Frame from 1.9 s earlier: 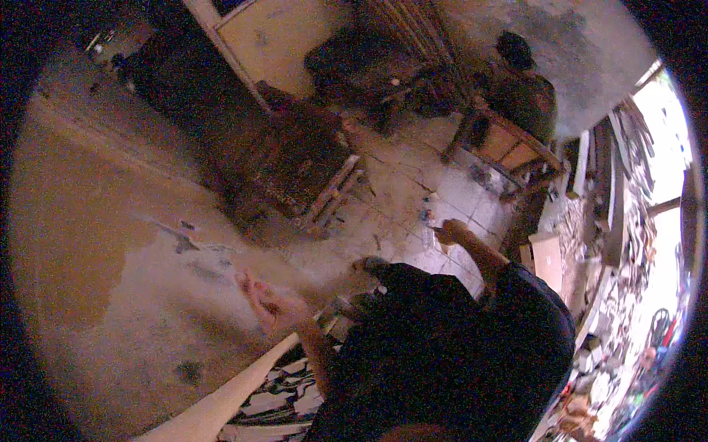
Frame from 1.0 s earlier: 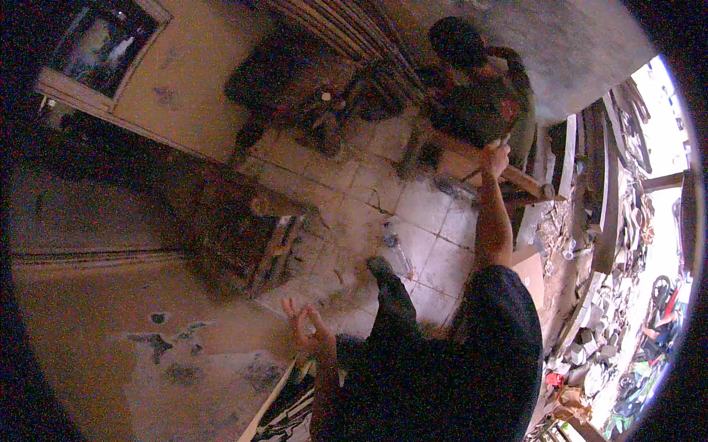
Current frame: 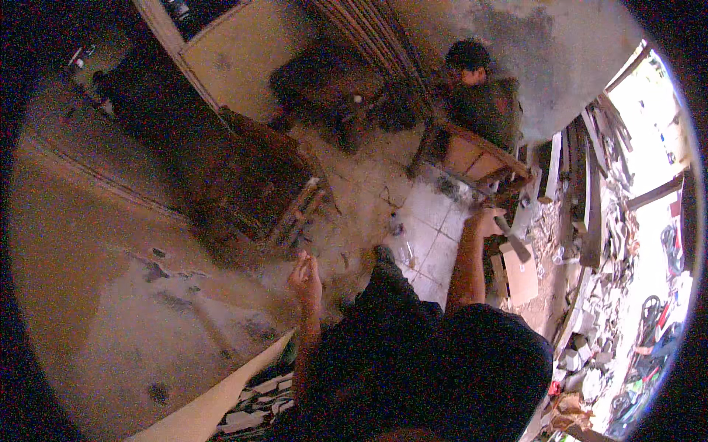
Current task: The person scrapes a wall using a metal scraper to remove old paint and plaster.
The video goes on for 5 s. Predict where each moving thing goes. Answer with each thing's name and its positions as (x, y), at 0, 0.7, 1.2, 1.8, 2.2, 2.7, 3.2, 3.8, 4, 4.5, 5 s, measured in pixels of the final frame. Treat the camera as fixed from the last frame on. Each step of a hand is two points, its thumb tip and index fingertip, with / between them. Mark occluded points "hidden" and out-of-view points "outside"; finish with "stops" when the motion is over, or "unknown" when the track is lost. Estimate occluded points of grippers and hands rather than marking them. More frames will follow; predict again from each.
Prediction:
metal scraper: (510, 235) (297, 257) (263, 290) (177, 328) (158, 328) (144, 325) (109, 315) (129, 318) (129, 316) (185, 308) (289, 277)
left hand: (313, 261)/(306, 255) (238, 260)/(242, 256) (236, 300)/(245, 291) (199, 323)/(209, 322) (177, 322)/(190, 324) (163, 315)/(176, 319) (122, 306)/(141, 303) (145, 308)/(159, 300) (142, 306)/(156, 297) (195, 300)/(211, 291) (292, 271)/(304, 268)
right hand: (499, 207)/(498, 217) (290, 262)/(288, 253) (271, 288)/(279, 290) (143, 328)/(163, 332) (121, 326)/(135, 331) (111, 325)/(120, 331) (77, 320)/(87, 320) (102, 327)/(110, 325) (100, 330)/(109, 326) (167, 320)/(173, 317) (283, 232)/(279, 226)

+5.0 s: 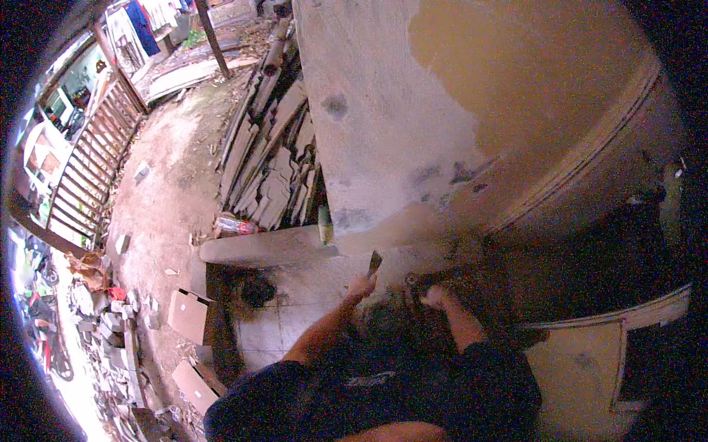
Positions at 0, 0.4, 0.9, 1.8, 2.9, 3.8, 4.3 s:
metal scraper: (373, 266) (403, 135) (404, 103) (415, 113) (416, 97) (422, 89) (423, 95)
left hand: (374, 273)/(368, 283) (400, 157)/(409, 172) (409, 123)/(414, 139) (415, 125)/(423, 147) (418, 119)/(421, 147) (421, 111)/(427, 137) (424, 114)/(430, 143)
right hand: (413, 293)/(420, 294) (412, 114)/(406, 132) (410, 77)/(404, 80) (423, 80)/(419, 88) (426, 76)/(423, 81) (429, 67)/(428, 77) (430, 71)/(432, 94)

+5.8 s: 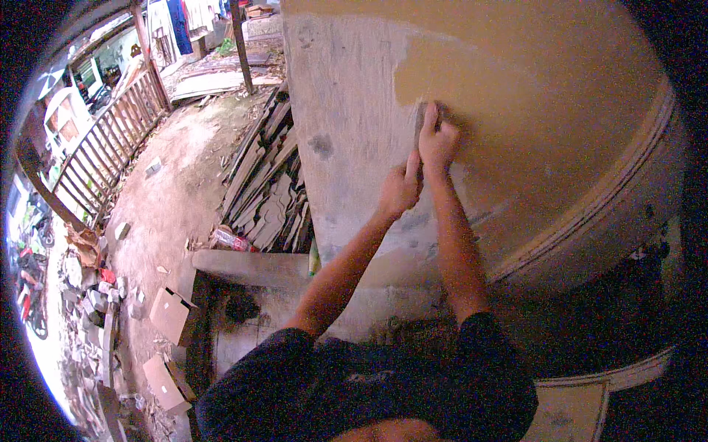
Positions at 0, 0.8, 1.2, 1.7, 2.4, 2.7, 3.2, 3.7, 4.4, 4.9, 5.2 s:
metal scraper: (418, 133) (423, 122) (423, 105) (333, 308) (337, 332) (351, 327) (372, 245) (403, 150) (398, 148) (401, 127) (420, 138)
left hand: (417, 150)/(421, 180) (422, 145)/(423, 179) (420, 131)/(421, 158) (336, 314)/(329, 315) (328, 331)/(320, 325) (341, 330)/(332, 329) (379, 262)/(382, 263) (348, 104)/(289, 64) (355, 102)/(306, 62) (344, 93)/(312, 60) (358, 94)/(325, 63)
right hand: (431, 100)/(432, 118) (437, 94)/(437, 110) (436, 78)/(435, 99) (394, 307)/(400, 303) (390, 387)/(391, 394) (384, 404)/(384, 412) (381, 269)/(378, 274) (407, 176)/(415, 156) (401, 171)/(411, 157) (403, 164)/(411, 153) (414, 168)/(421, 158)

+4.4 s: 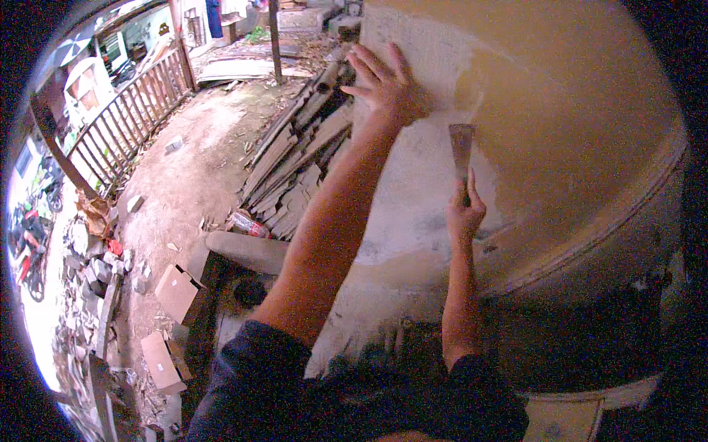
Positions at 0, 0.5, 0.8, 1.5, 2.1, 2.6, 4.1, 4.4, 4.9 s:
metal scraper: (461, 157) (466, 137) (481, 151) (478, 147) (461, 156) (458, 150) (464, 151) (465, 147) (469, 141)
left hand: (429, 99)/(389, 46) (421, 88)/(395, 46) (433, 92)/(408, 52) (419, 77)/(397, 44) (419, 108)/(378, 47) (417, 106)/(377, 50) (422, 101)/(383, 48) (420, 114)/(383, 52) (418, 108)/(382, 53)

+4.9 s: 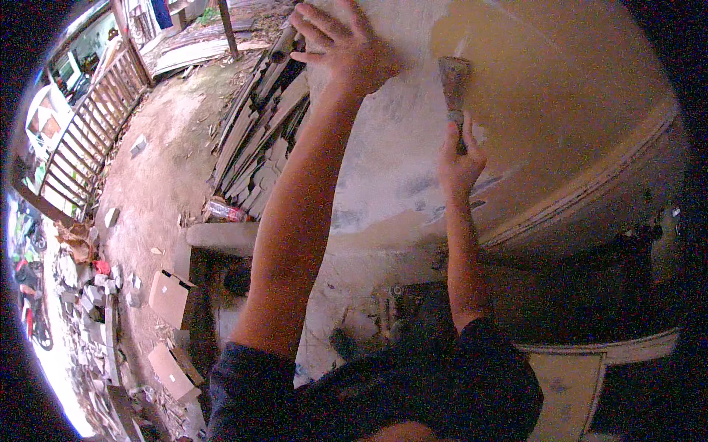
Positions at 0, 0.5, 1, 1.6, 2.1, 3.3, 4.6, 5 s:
metal scraper: (455, 94) (454, 110) (465, 50) (462, 92) (467, 77) (447, 92) (452, 92) (459, 65)
left hand: (390, 60)/(340, 1) (391, 68)/outside (390, 62)/outside (399, 53)/outside (404, 56)/outside (402, 59)/outside (397, 47)/outside (404, 50)/outside
right hand: (448, 131)/(461, 121) (452, 139)/(465, 126) (456, 91)/(471, 80) (458, 123)/(471, 112) (462, 116)/(474, 107) (446, 124)/(459, 107) (449, 119)/(463, 109) (453, 103)/(466, 90)

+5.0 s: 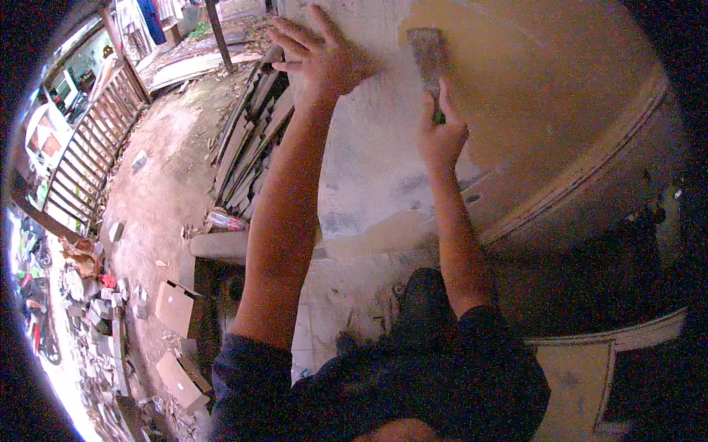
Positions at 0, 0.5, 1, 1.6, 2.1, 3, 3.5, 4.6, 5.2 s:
metal scraper: (429, 66) (431, 79) (440, 74) (445, 76) (450, 56) (449, 71) (444, 70) (442, 72) (447, 55)
right hand: (427, 104)/(440, 90) (430, 111)/(445, 97) (436, 109)/(451, 95) (444, 104)/(458, 88) (446, 88)/(459, 73) (445, 105)/(460, 82) (434, 107)/(453, 82) (425, 106)/(446, 85) (432, 91)/(454, 67)

